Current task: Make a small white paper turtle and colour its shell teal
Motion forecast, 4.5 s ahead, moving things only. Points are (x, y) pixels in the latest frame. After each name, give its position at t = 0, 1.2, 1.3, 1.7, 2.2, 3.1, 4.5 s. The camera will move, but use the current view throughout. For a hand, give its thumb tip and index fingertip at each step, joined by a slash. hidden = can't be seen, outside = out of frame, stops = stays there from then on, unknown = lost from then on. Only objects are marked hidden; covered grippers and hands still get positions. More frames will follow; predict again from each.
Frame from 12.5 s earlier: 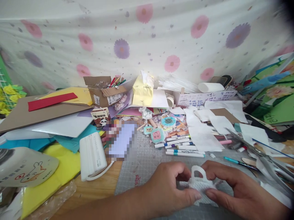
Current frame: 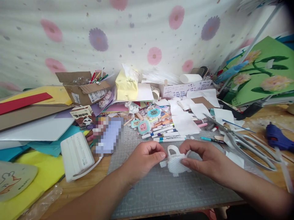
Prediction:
small white paper turtle: (176, 164) (186, 158) (187, 158) (188, 154) (189, 151) (186, 148) (186, 157)
left hand: (166, 154)/(166, 157) (155, 138)/(152, 142) (154, 137)/(151, 141) (162, 155)/(156, 156) unknown
right hand: (181, 159)/(183, 159) (189, 153)/(190, 154) (191, 152)/(192, 153) (192, 151)/(194, 151) (194, 147)/(195, 146) (201, 153)/(197, 144) (196, 142)/(194, 133)

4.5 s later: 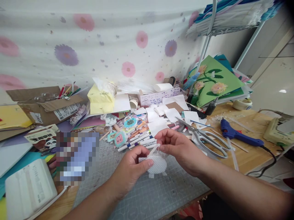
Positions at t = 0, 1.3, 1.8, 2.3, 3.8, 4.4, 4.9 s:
small white paper turtle: (157, 164) (154, 170) (160, 185) (156, 184) (154, 181) stops
white marker with teal ends: (143, 146) (143, 146) (143, 146) (143, 146) (143, 146) (143, 146) (175, 157)
left hand: (154, 159)/(150, 160) (157, 170)/(153, 158) (163, 193)/(160, 165) (158, 183)/(157, 167) (133, 148)/(133, 149) (139, 148)/(138, 152) (157, 168)/(153, 168)
right hand: (158, 148)/(158, 139) (206, 132)/(203, 131) (175, 176)/(167, 158) (165, 148)/(163, 146) (159, 145)/(158, 144) (163, 147)/(164, 148) (164, 159)/(167, 157)

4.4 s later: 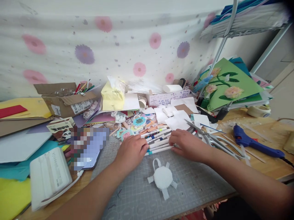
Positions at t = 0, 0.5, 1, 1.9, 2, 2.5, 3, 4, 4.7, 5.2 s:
white marker with teal ends: (159, 150) (188, 156) (194, 164) (201, 183) (202, 184) (200, 181) (205, 188) (188, 171) (183, 170) (184, 170)
left hand: (148, 145)/(147, 150) (168, 166)/(163, 166) (177, 176)/(168, 187) (185, 190)/(186, 208) (185, 191)/(187, 211) (182, 191)/(176, 206) (181, 198)/(183, 216) (159, 187)/(157, 174) stops
right hand: (172, 147)/(172, 148) (177, 157)/(179, 157) (176, 170)/(177, 172) (174, 188)/(178, 186) (173, 188)/(178, 187) (175, 191)/(181, 189) (179, 197)/(183, 197) (171, 168)/(179, 172) (169, 169)/(177, 174) (170, 170)/(179, 176)

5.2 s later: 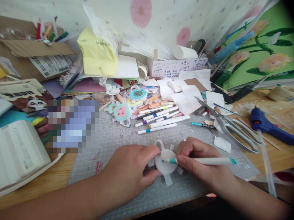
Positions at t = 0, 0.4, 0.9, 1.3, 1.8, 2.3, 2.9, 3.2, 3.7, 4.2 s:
white marker with teal ends: (201, 161) (204, 161) (203, 157) (204, 156) (199, 162) (206, 154) (210, 155) (205, 154) (198, 161) (202, 154)
right hand: (179, 157)/(189, 165) (178, 158)/(186, 165) (180, 153)/(189, 160) (181, 151)/(190, 158) (178, 156)/(186, 161) (183, 147)/(192, 154) (186, 151)/(197, 159) (183, 149)/(192, 158) (177, 156)/(188, 165) (182, 149)/(192, 157)

